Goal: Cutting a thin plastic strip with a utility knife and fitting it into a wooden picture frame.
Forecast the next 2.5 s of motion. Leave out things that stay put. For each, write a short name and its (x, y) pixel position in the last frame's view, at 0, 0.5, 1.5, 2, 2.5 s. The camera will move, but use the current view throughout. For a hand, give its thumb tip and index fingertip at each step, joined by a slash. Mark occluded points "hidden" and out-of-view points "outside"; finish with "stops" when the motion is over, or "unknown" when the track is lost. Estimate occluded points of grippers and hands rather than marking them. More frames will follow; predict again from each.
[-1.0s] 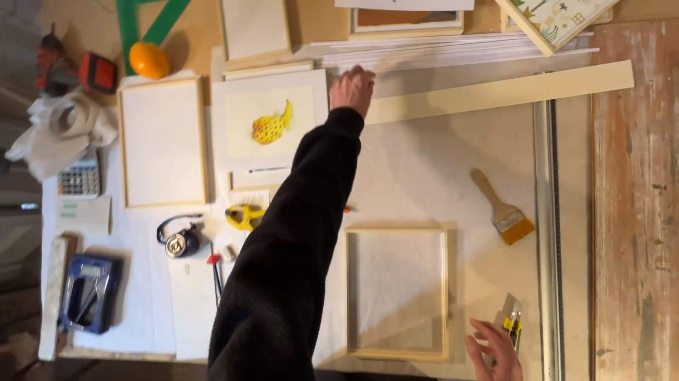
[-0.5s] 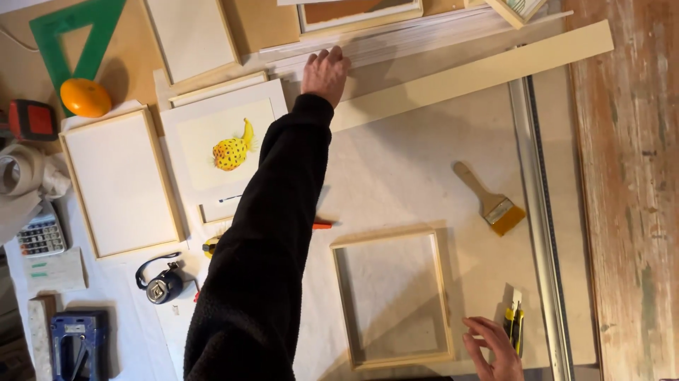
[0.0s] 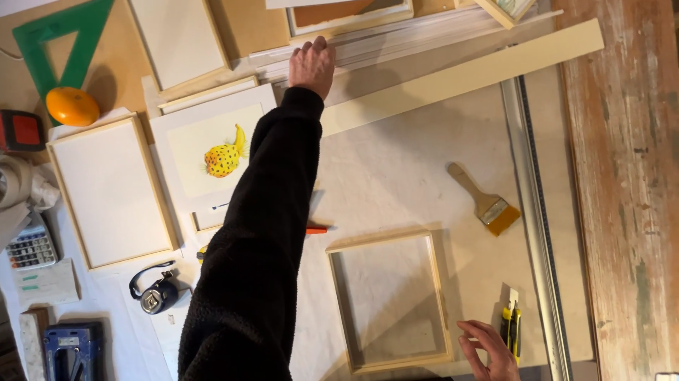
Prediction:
thin white plastic strip: hidden (243, 88) outside outside outside
left hand: (323, 56)/(323, 59) (303, 68)/(301, 58) outside outside outside
right hand: (461, 343)/(459, 328) (464, 341)/(464, 323) outside outside outside

